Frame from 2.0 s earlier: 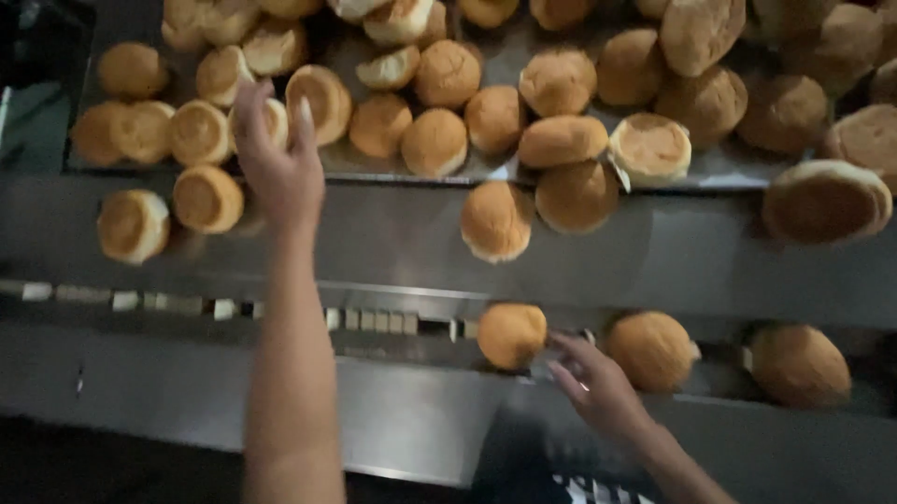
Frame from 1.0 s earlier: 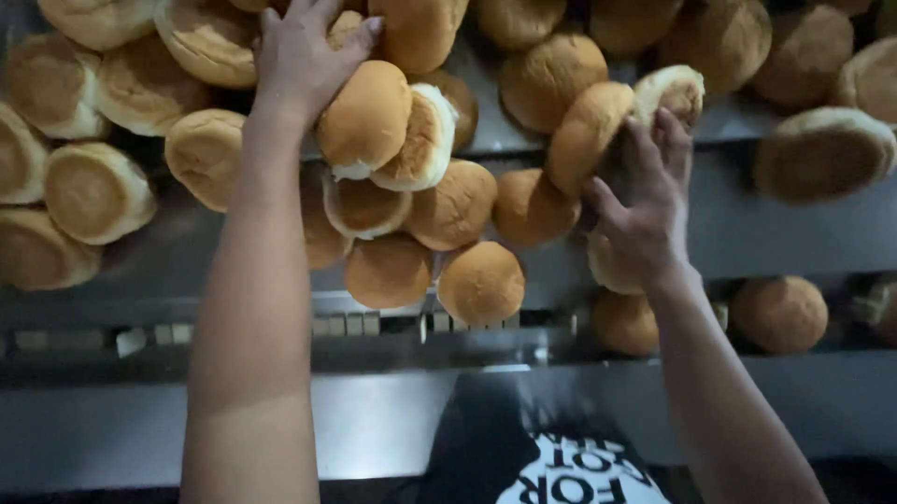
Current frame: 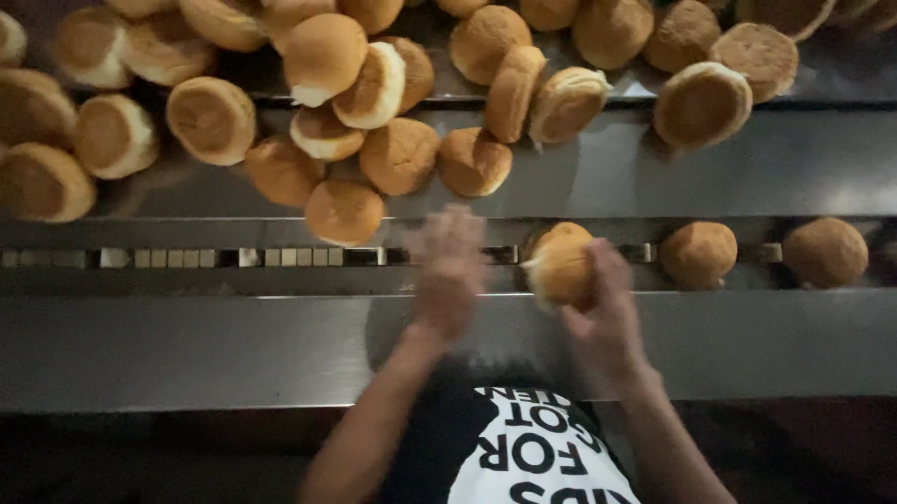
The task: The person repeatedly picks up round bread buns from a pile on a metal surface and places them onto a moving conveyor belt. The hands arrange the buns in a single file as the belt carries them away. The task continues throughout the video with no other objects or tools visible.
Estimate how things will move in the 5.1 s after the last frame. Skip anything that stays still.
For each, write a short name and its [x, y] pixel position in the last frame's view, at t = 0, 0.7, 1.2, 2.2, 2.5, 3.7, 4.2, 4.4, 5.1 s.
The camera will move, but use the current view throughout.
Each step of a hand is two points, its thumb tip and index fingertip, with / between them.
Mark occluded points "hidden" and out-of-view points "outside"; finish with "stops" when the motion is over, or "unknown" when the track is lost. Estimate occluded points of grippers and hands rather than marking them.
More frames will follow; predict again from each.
golden bun: [563, 269] [512, 245] [528, 247] [528, 247] [528, 247] hidden hidden hidden hidden
golden bun: [345, 210] [387, 246] [452, 270] [452, 270] [452, 270] [452, 270] hidden hidden hidden
cracked golden bun: [399, 155] [399, 155] [405, 148] [277, 252] [563, 256] stops
golden bun: [474, 161] [474, 161] [464, 157] [703, 257] [703, 257] [703, 257] [703, 257] [703, 257] hidden
golden bun: [283, 169] [283, 169] [283, 169] [283, 169] [304, 163] hidden outside stops
golden bun: [327, 132] [327, 132] [327, 132] [327, 132] [378, 155] [268, 227] [267, 239] [263, 233] outside
golden bun: [514, 92] [514, 92] [514, 92] [514, 92] [514, 92] [358, 175] [425, 254] [452, 256] [500, 283]
left hand: [484, 255]/[477, 218] [403, 284]/[386, 240] [411, 196]/[392, 140] [306, 233]/[259, 203] [382, 197]/[344, 139] [311, 259]/[263, 222] [323, 269]/[273, 234] [315, 277]/[267, 233] [275, 253]/[280, 269]
right hand: [555, 303]/[589, 241] [508, 280]/[519, 231] [462, 200]/[474, 142] [445, 229]/[446, 191] [413, 169]/[408, 112] [392, 214]/[397, 169] [460, 254]/[476, 249] [495, 257]/[511, 247] [493, 179]/[498, 117]

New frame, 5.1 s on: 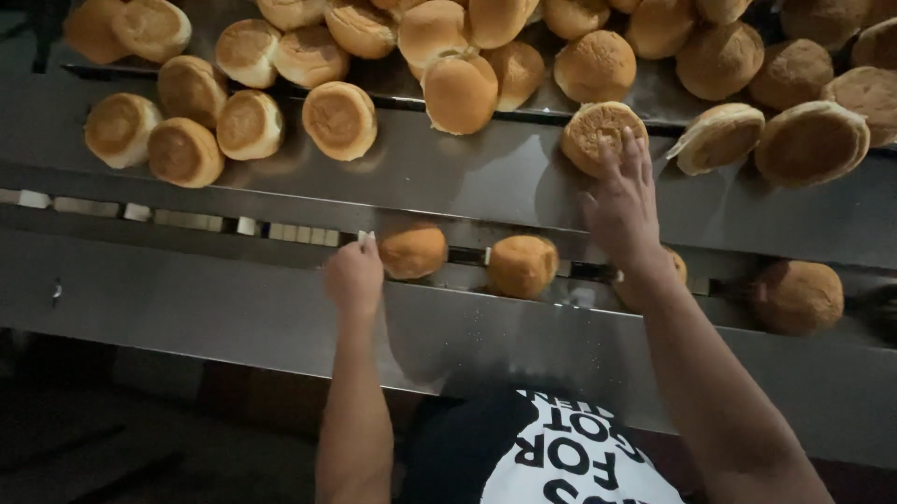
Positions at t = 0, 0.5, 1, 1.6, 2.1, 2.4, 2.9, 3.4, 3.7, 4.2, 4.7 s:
bun with ragged pale edge: [719, 139] [719, 139] [719, 139] [719, 139] [629, 139] [569, 123] [408, 219] [477, 254] [573, 258] [669, 259] [637, 271]
large pale-sided bun: [812, 143] [812, 143] [812, 143] [812, 143] [698, 154] [575, 184] [641, 226] [653, 264] [725, 279] [669, 283] [740, 280]
golden bun: [604, 139] [565, 174] [487, 250] [891, 274] stops
golden bun: [339, 120] [339, 120] [367, 154] [374, 238] [507, 220] stops
left hand: [369, 241]/[368, 257] [372, 175]/[327, 142] [376, 172]/[348, 146] [346, 258]/[343, 236] [525, 222]/[523, 167] [561, 165]/[554, 148] [371, 218]/[352, 213] [429, 246]/[418, 234] [503, 251]/[494, 232] [511, 235]/[511, 220] [509, 265]/[510, 250]
right hand: [584, 196]/[601, 138] [569, 208]/[582, 163] [507, 245]/[506, 232] [525, 240]/[528, 216] [668, 176]/[690, 147] [559, 207]/[599, 151] [617, 241]/[633, 220] [600, 291]/[626, 243] [630, 304]/[695, 262] [582, 310]/[596, 274] [636, 318]/[645, 287]

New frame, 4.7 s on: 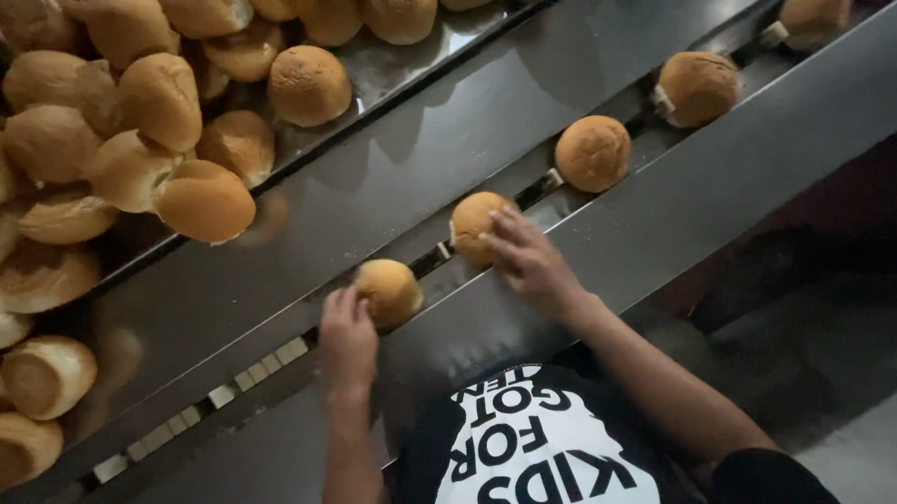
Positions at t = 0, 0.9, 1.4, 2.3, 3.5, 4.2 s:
bun with ragged pale edge: [385, 293] [638, 177] [638, 177] [638, 177] [638, 177] hidden
large pale-sided bun: [481, 227] [570, 79] [570, 79] [570, 79] hidden hidden
cracked golden bun: [308, 85] [324, 78] [365, 146] [402, 288] stops
golden bun: hidden [519, 21] [488, 199] [506, 214] [630, 133] [630, 133]
golden bun: [205, 202] [205, 202] [205, 202] [205, 202] [381, 277] [669, 115]
left hand: [366, 304]/[359, 288] [367, 117]/[321, 63] [376, 174]/[363, 155] [374, 272]/[341, 249] [357, 246]/[305, 232] [352, 266]/[274, 236]
right hand: [497, 265]/[479, 238] [509, 69]/[517, 25] [505, 212]/[511, 186] [510, 237]/[505, 212] [431, 283]/[404, 233] [373, 215]/[339, 165]

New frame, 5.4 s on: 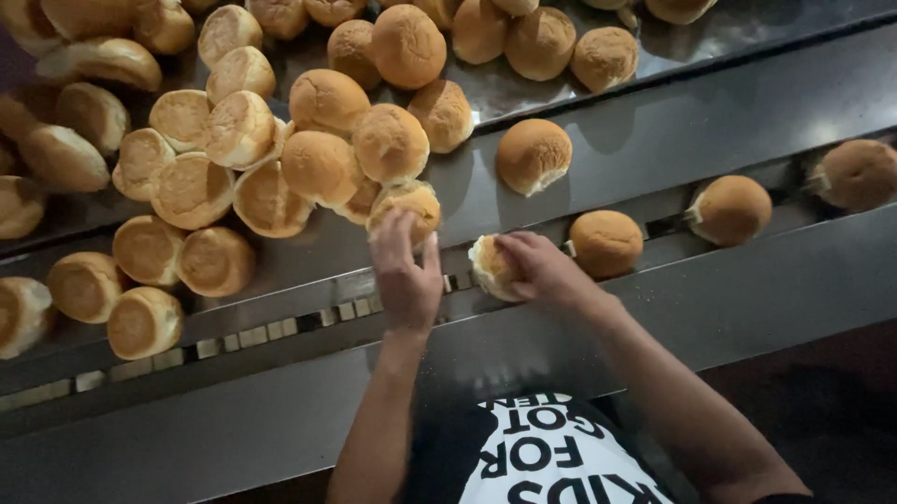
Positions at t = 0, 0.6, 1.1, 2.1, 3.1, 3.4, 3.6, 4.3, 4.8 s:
golden bun: [498, 266] [560, 250] [560, 250] [560, 250] [560, 250] hidden hidden hidden hidden
golden bun: [404, 210] [472, 237] [496, 266] [796, 195] [796, 195] [796, 195] [796, 195] [796, 195] hidden
cracked golden bun: [391, 143] [391, 143] [391, 143] [488, 255] [660, 236] stops
golden bun: [321, 167] [369, 212] [350, 159] [456, 187] [556, 267] [554, 259] [760, 179] stops
creased golden bun: hidden hidden [388, 119] [394, 182] [427, 277] [447, 293] [458, 288] [654, 218] [654, 218]
golden bun: [534, 155] [534, 155] [534, 155] [534, 155] [534, 155] [534, 155] [534, 155] [552, 155] [506, 251]
golden bun: hidden hidden hidden hidden [398, 177] [398, 177] [398, 177] [446, 173] [421, 282]
left hand: [432, 235]/[416, 212] [429, 250]/[423, 226] [382, 213]/[377, 175] [375, 214]/[371, 171] [402, 318]/[400, 275] [427, 331]/[425, 298] [442, 330]/[436, 291] [450, 212]/[434, 163] [394, 301]/[373, 280]
right hand: [509, 296]/[494, 238] [462, 263]/[446, 209] [481, 295]/[481, 242] [503, 278]/[488, 239] [544, 294]/[526, 235] [519, 290]/[508, 246] [581, 246]/[593, 208] [525, 192]/[553, 139] [493, 296]/[488, 275]

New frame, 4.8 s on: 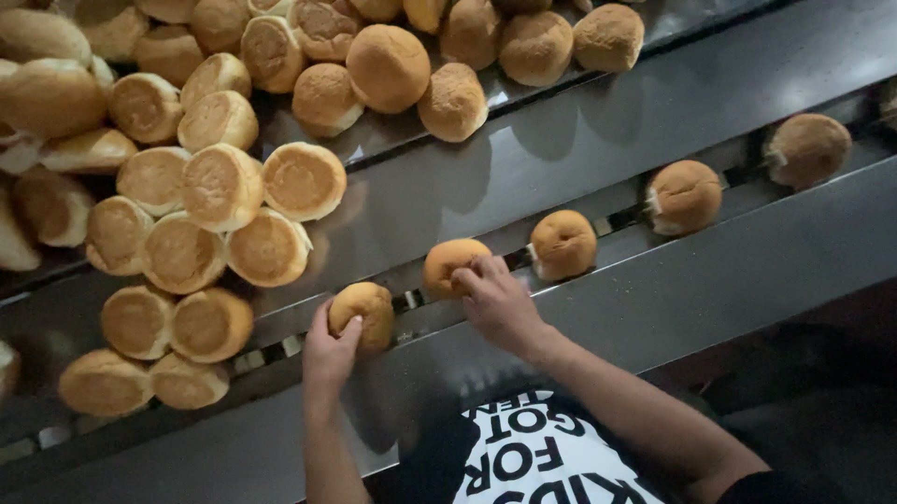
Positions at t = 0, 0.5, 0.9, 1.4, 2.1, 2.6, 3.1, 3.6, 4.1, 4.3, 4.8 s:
golden bun: [457, 267] [493, 269] [493, 269] [493, 269] [493, 269] [493, 269] hidden hidden hidden hidden hidden
golden bun: [360, 316] [829, 183] [829, 183] [829, 183] [829, 183] [829, 183] [829, 183] [829, 183] hidden hidden hidden
golden bun: [453, 101] [453, 101] [443, 97] [537, 154] [560, 274] [710, 194] stops
cluster of joined buns: [210, 210] [210, 210] [212, 187] [325, 192] [379, 158] [381, 69] [367, 96] stops
golden bun: hidden hidden hidden hidden [465, 336] [496, 314] [577, 282] [595, 263] [610, 248] [681, 199] [705, 197]
golden bun: hidden hidden hidden hidden [489, 331] [489, 331] [489, 331] [571, 267] [580, 266] stops
golden bun: hidden hidden hidden hidden hidden [393, 287] [409, 244] [280, 342] [353, 323] [415, 278] [532, 268]
golden bun: hidden hidden hidden hidden [506, 273] [506, 273] [455, 283] [406, 340] [476, 329] [551, 299] [662, 299]
left hand: [360, 321]/[338, 300] [350, 296]/[339, 280] [343, 222]/[295, 179] [389, 252]/[374, 200] [382, 229]/[330, 174] [468, 157]/[413, 90] [421, 263]/[398, 250] [247, 360]/[272, 325] [303, 347]/[333, 309] [350, 300]/[383, 270] [450, 287]/[462, 265]
right hand: [463, 304]/[456, 284] [490, 238]/[491, 215] [438, 144]/[437, 90] [527, 180]/[532, 145] [510, 292]/[493, 271] [498, 348]/[475, 281] [584, 316]/[560, 257] [528, 303]/[545, 235] [591, 273]/[592, 233] [650, 215]/[681, 170] [575, 333]/[558, 257]

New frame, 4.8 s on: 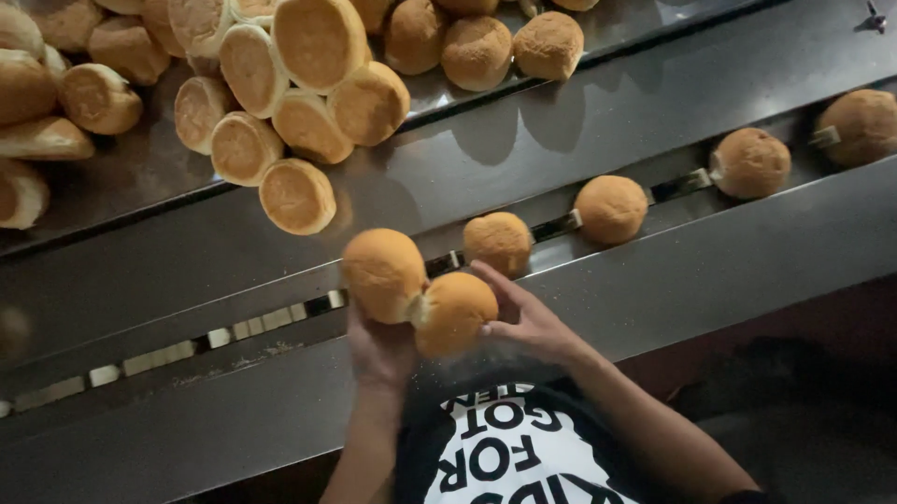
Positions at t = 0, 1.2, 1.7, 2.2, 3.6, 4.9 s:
cluster of joined buns: [294, 98] [294, 98] [323, 93] [328, 76] stops
golden bun: [384, 274] [330, 229] [330, 229] [330, 229] hidden hidden
golden bun: [454, 312] [410, 190] [410, 190] [410, 190] hidden hidden
golden bun: [297, 196] [284, 185] [337, 287] [310, 276] [775, 127] [775, 127]
golden bun: hidden [189, 108] [269, 243] [171, 217] [278, 269] [404, 280]
golden bun: hidden [238, 144] [340, 243] [240, 205] [367, 278] [510, 272]
golden bun: [548, 46] [548, 46] [548, 46] [548, 46] [490, 179] [627, 199]
left hand: [360, 284]/[380, 263] [347, 211]/[284, 172] [325, 288]/[333, 271] [310, 269]/[310, 250] [304, 267]/[329, 280] [409, 286]/[435, 279]
right hand: [480, 334]/[476, 260] [430, 152]/[445, 93] [412, 147]/[402, 120] [400, 148]/[408, 162] [508, 211]/[505, 163] [503, 257]/[510, 232]

